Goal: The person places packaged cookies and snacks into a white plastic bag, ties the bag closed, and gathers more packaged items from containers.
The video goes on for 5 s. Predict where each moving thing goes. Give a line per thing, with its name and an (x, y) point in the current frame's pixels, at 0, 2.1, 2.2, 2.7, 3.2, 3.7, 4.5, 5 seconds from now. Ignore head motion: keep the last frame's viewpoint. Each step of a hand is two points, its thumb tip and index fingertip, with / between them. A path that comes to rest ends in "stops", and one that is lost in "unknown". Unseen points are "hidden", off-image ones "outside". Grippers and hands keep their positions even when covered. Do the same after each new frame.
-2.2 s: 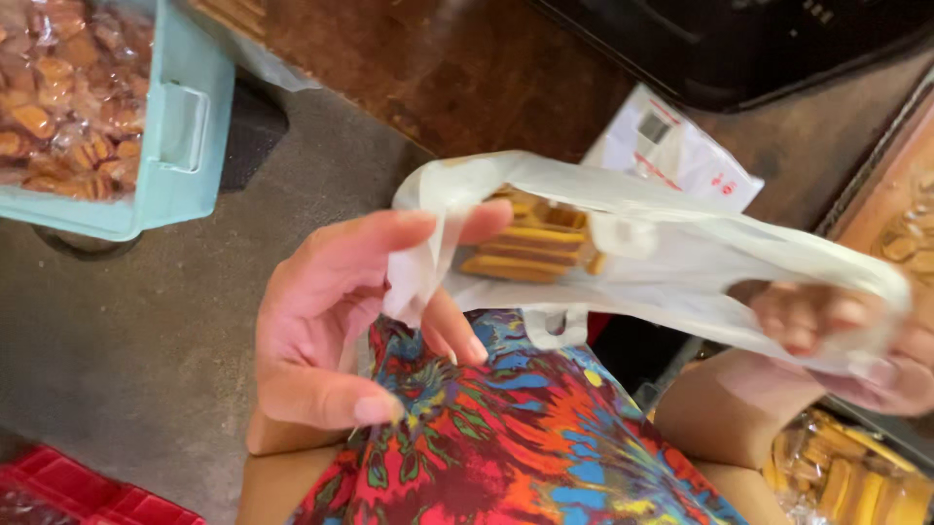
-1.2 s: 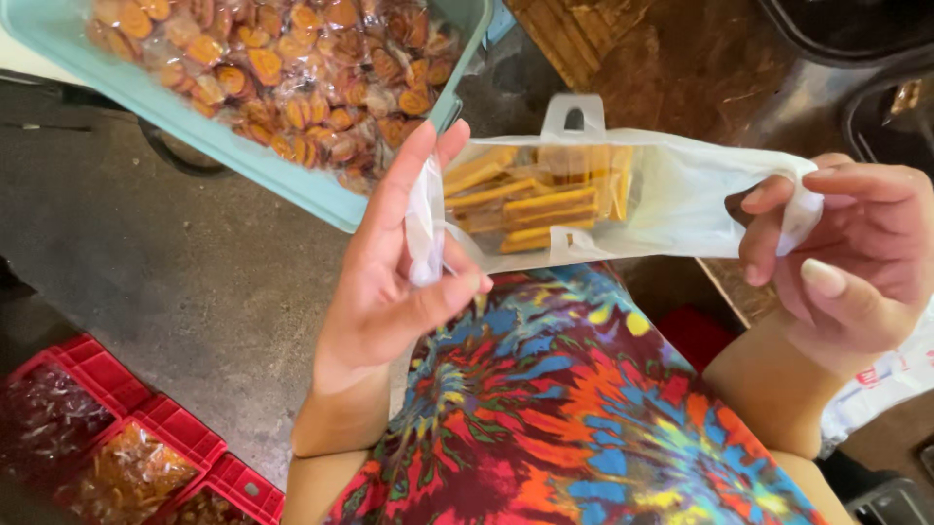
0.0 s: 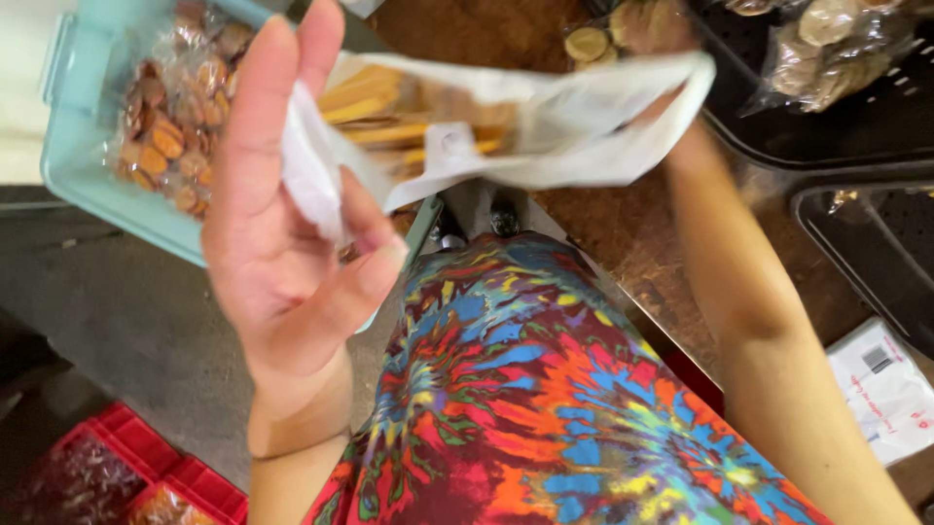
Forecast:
white plastic bag: (489, 128) (596, 141) (577, 133) (557, 112) (556, 95) (538, 136) (560, 87) (544, 87)
packs of yellow stick biscuits: (401, 117) (557, 154) (527, 163) (534, 113) (551, 126) (566, 137) (544, 149) (534, 154)
bunch of pale round cookie packs: hidden (803, 5) outside (909, 179) (552, 158) (497, 127) (551, 99) (535, 106)
small pack of golden round cookies: hidden hidden hidden hidden (730, 67) (730, 67) (717, 34) (620, 77)
left hand: (397, 247)/(272, 66) (548, 288)/(549, 95) (546, 277)/(545, 86) (517, 254)/(498, 83) (499, 247)/(475, 84) (490, 180)/(458, 43) (497, 193)/(469, 67) (494, 194)/(457, 70)
right hand: (619, 61)/outside outside outside (876, 171)/(899, 104) (583, 199)/(553, 154) (571, 149)/(626, 75) (696, 63)/(740, 46) (768, 59)/(848, 29)

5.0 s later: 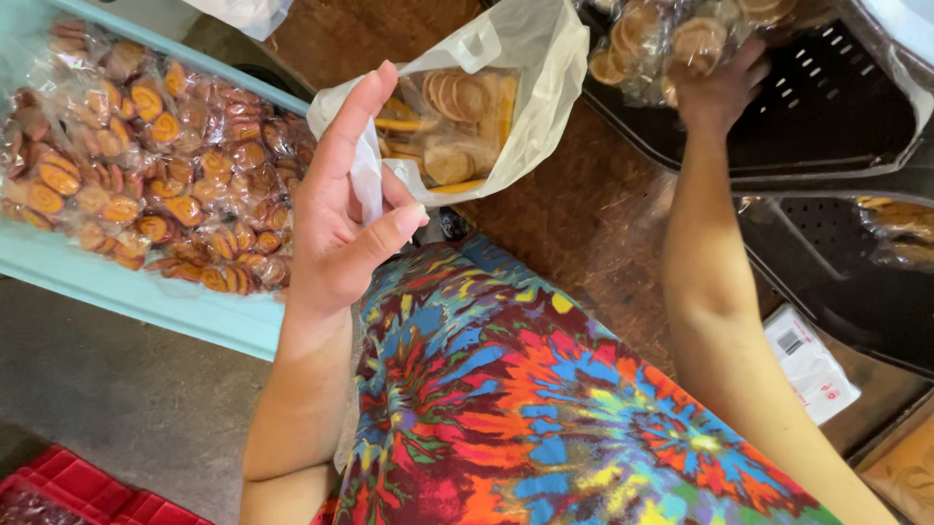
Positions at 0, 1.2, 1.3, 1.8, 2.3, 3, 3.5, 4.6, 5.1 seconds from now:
white plastic bag: (460, 109) (258, 348) (232, 372) (210, 461) (269, 462) outside outside outside outside
packs of yellow stick biscuits: (455, 175) (326, 340) (286, 371) (259, 454) (287, 476) outside outside outside outside
bunch of pale round cookie packs: (452, 128) hidden hidden (253, 419) (274, 447) (248, 521) outside outside outside
pack of tan round cookies: hidden (607, 96) (606, 92) (601, 102) (621, 111) (353, 386) outside outside outside
pack of orange-pink swirl cookies: hidden hidden hidden hidden hidden hidden (301, 259) (326, 346) outside
left hand: (417, 217)/(372, 91) outside/(130, 457) outside outside outside/(167, 503) outside outside outside outside
right hand: (676, 68)/(740, 41) (596, 80)/(605, 59) (598, 76)/(609, 52) (597, 85)/(646, 36) (629, 85)/(641, 53) (329, 418)/(341, 434) (306, 281)/(299, 243) (342, 331)/(312, 322) (320, 505)/(296, 492)

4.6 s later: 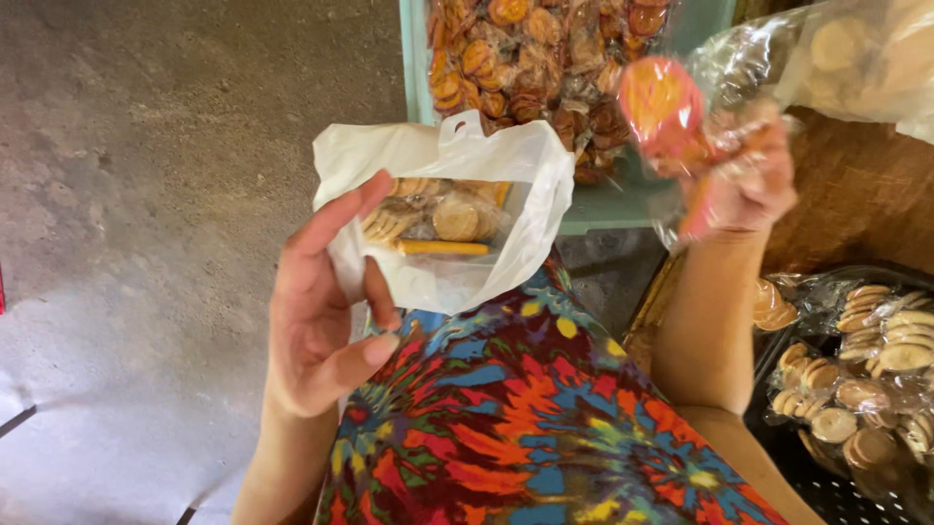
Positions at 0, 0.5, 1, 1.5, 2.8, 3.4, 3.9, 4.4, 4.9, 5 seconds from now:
white plastic bag: (445, 211) (475, 205) (432, 170) (444, 130) (508, 287) (530, 284) (521, 271) (505, 280) (503, 286) (502, 287)
packs of yellow stick biscuits: (442, 246) (446, 242) (449, 200) (466, 166) hidden (558, 335) (546, 320) hidden hidden hidden
bunch of pale round cookie packs: (457, 216) (466, 199) (473, 185) (487, 140) (544, 294) (568, 296) (554, 288) (536, 300) (535, 307) (533, 308)
pack of tan round cookies: (391, 216) (410, 235) (405, 188) (401, 145) (488, 278) hidden hidden (487, 284) (485, 290) (484, 291)
pack of orange-pink swirl cookies: (686, 131) (435, 200) hidden hidden (445, 313) (468, 314) (457, 299) (445, 311) (445, 318) (444, 319)
pack of orange-pink swirl cookies: hidden hidden outside (676, 7) (575, 233) (603, 224) (586, 208) (608, 189) (633, 181) (610, 188)
left hand: (389, 342)/(348, 200) (432, 348)/(385, 206) (328, 336)/(267, 232) (371, 298)/(317, 193) (434, 442)/(395, 300) (455, 434)/(418, 296) (461, 423)/(425, 298) (462, 418)/(421, 304) (468, 421)/(427, 307) (468, 423)/(427, 309)
right hand: (741, 146)/(745, 99) (475, 236)/(449, 191) outside (626, 21)/outside (591, 210)/(564, 207) (616, 204)/(599, 193) (590, 192)/(571, 174) (621, 175)/(607, 157) (661, 165)/(633, 151) (628, 170)/(617, 152)

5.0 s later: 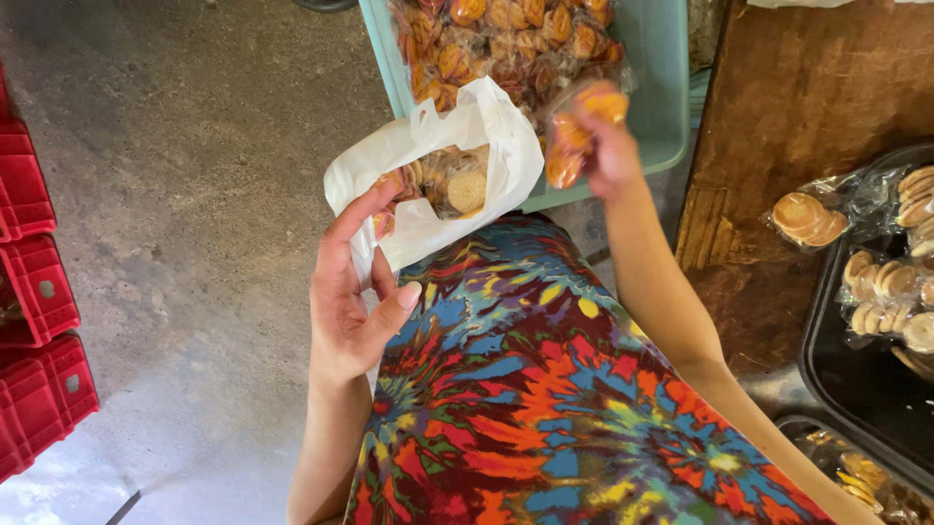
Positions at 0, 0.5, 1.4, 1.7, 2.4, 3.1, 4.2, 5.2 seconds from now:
white plastic bag: (433, 172) (432, 175) (436, 178) (442, 180) (445, 183) (449, 191) (470, 201) (477, 202)
packs of yellow stick biscuits: hidden hidden hidden hidden hidden (464, 224) (481, 233) (487, 235)
bunch of pale round cookie packs: (464, 190) (462, 190) (464, 198) (470, 200) (482, 166) (471, 189) (488, 204) (498, 206)
pack of tan round cookies: (419, 176) (417, 178) hidden hidden (401, 236) (406, 236) (422, 246) (425, 247)
pack of orange-pink swirl cookies: (388, 203) (386, 204) (395, 203) (405, 206) (389, 202) (406, 201) (422, 212) (424, 211)
pack of orange-pink swirl cookies: (581, 131) (553, 165) (726, 51) (752, 62) (445, 210) (653, 109) (742, 92) (751, 93)
left hand: (418, 291)/(375, 199) (419, 291)/(373, 192) (431, 288)/(379, 188) (438, 288)/(388, 192) (407, 304)/(352, 172) (433, 297)/(377, 188) (448, 295)/(396, 193) (449, 289)/(397, 195)
right hand: (592, 109)/(582, 96) (541, 153)/(542, 132) (773, 32)/(744, 3) (840, 45)/(815, 5) (455, 245)/(433, 206) (662, 131)/(638, 96) (822, 77)/(797, 42) (845, 79)/(802, 40)

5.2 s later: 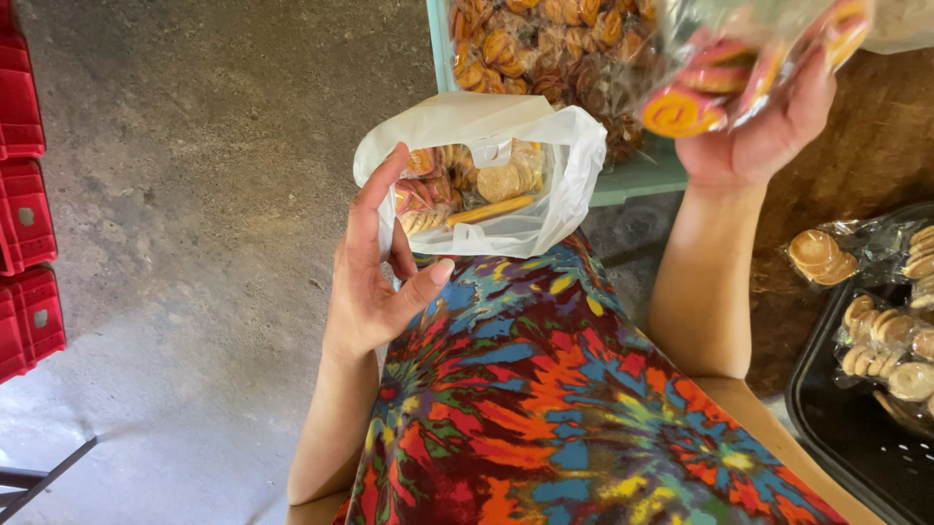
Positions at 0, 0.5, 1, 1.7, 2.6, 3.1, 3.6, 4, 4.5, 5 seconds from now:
white plastic bag: (479, 175) (457, 167) (465, 172) (469, 161) (470, 168) (468, 170) (469, 177) (463, 179) (466, 173) (456, 166)
packs of yellow stick biscuits: (489, 210) (462, 211) (450, 217) (472, 199) (469, 209) (465, 210) (473, 211) (473, 211) (472, 205) (459, 198)
bunch of pale round cookie packs: (501, 179) hidden hidden (479, 167) (478, 171) (476, 173) (477, 181) (485, 181) (485, 176) (472, 168)
pack of tan round cookies: (423, 222) (414, 216) (411, 220) hidden (410, 218) (411, 221) (408, 225) (407, 229) (404, 224) (395, 217)
pack of orange-pink swirl cookies: (423, 184) (414, 174) (418, 181) (418, 180) (413, 179) (412, 182) (416, 188) (412, 190) (410, 185) (397, 179)
pack of orange-pink swirl cookies: (744, 73) (558, 155) (487, 209) (532, 145) (518, 165) (515, 170) (522, 166) (619, 127) (696, 74) hidden
left hand: (449, 266)/(394, 166) (443, 264)/(383, 158) (375, 275)/(364, 154) (400, 270)/(383, 156) (382, 270)/(366, 157) (386, 272)/(372, 162) (397, 276)/(382, 172) (401, 274)/(377, 172) (414, 268)/(376, 167) (405, 259)/(363, 159)
right hand: (835, 59)/(795, 20) (554, 193)/(547, 130) (488, 245)/(478, 194) (507, 148)/(514, 119) (497, 174)/(513, 143) (494, 183)/(514, 145) (502, 172)/(512, 137) (629, 138)/(591, 107) (729, 73)/(718, 49) (678, 59)/(659, 55)

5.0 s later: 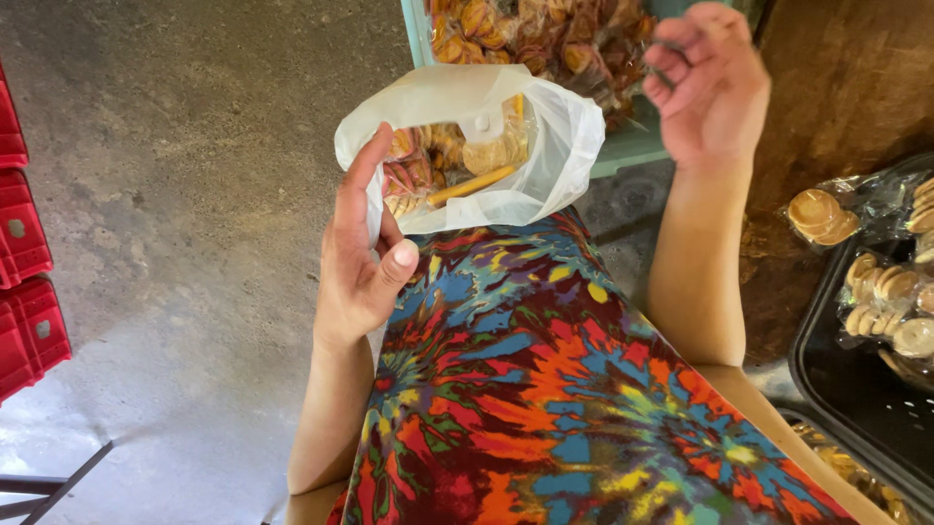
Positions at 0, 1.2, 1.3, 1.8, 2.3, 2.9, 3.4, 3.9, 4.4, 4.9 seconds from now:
white plastic bag: (470, 149) (459, 147) (468, 147) (478, 137) (473, 131) (473, 136) (473, 140) (467, 147) (485, 138) (560, 144)
packs of yellow stick biscuits: (473, 184) (472, 179) (477, 178) (471, 179) (464, 180) (462, 180) (449, 208) (445, 216) (470, 181) (539, 182)
bunch of pale round cookie packs: (487, 152) (491, 146) (496, 142) (491, 134) (485, 143) (499, 144) (494, 183) (472, 191) (535, 129) (614, 135)
pack of tan round cookies: (404, 203) (411, 162) (416, 163) (435, 149) (422, 143) (450, 146) (451, 147) (438, 151) (436, 159) (517, 149)
pack of orange-pink swirl cookies: (407, 162) (604, 95) (650, 65) hidden hidden hidden hidden hidden hidden hidden
left hand: (413, 251)/(372, 137) (388, 241)/(381, 135) (398, 240)/(389, 134) (414, 241)/(400, 126) (411, 240)/(393, 132) (451, 247)/(427, 145) (453, 247)/(428, 144) (433, 253)/(412, 150) (424, 251)/(412, 144) (447, 302)/(450, 178)
right hand: (724, 25)/(702, 20) (596, 138)/(587, 71) (666, 76)/(637, 30) (484, 151)/(465, 135) (506, 52)/(492, 41) (482, 109)/(483, 84) (518, 203)/(510, 185) (501, 209)/(503, 176) (538, 125)/(532, 101) (612, 147)/(617, 113)

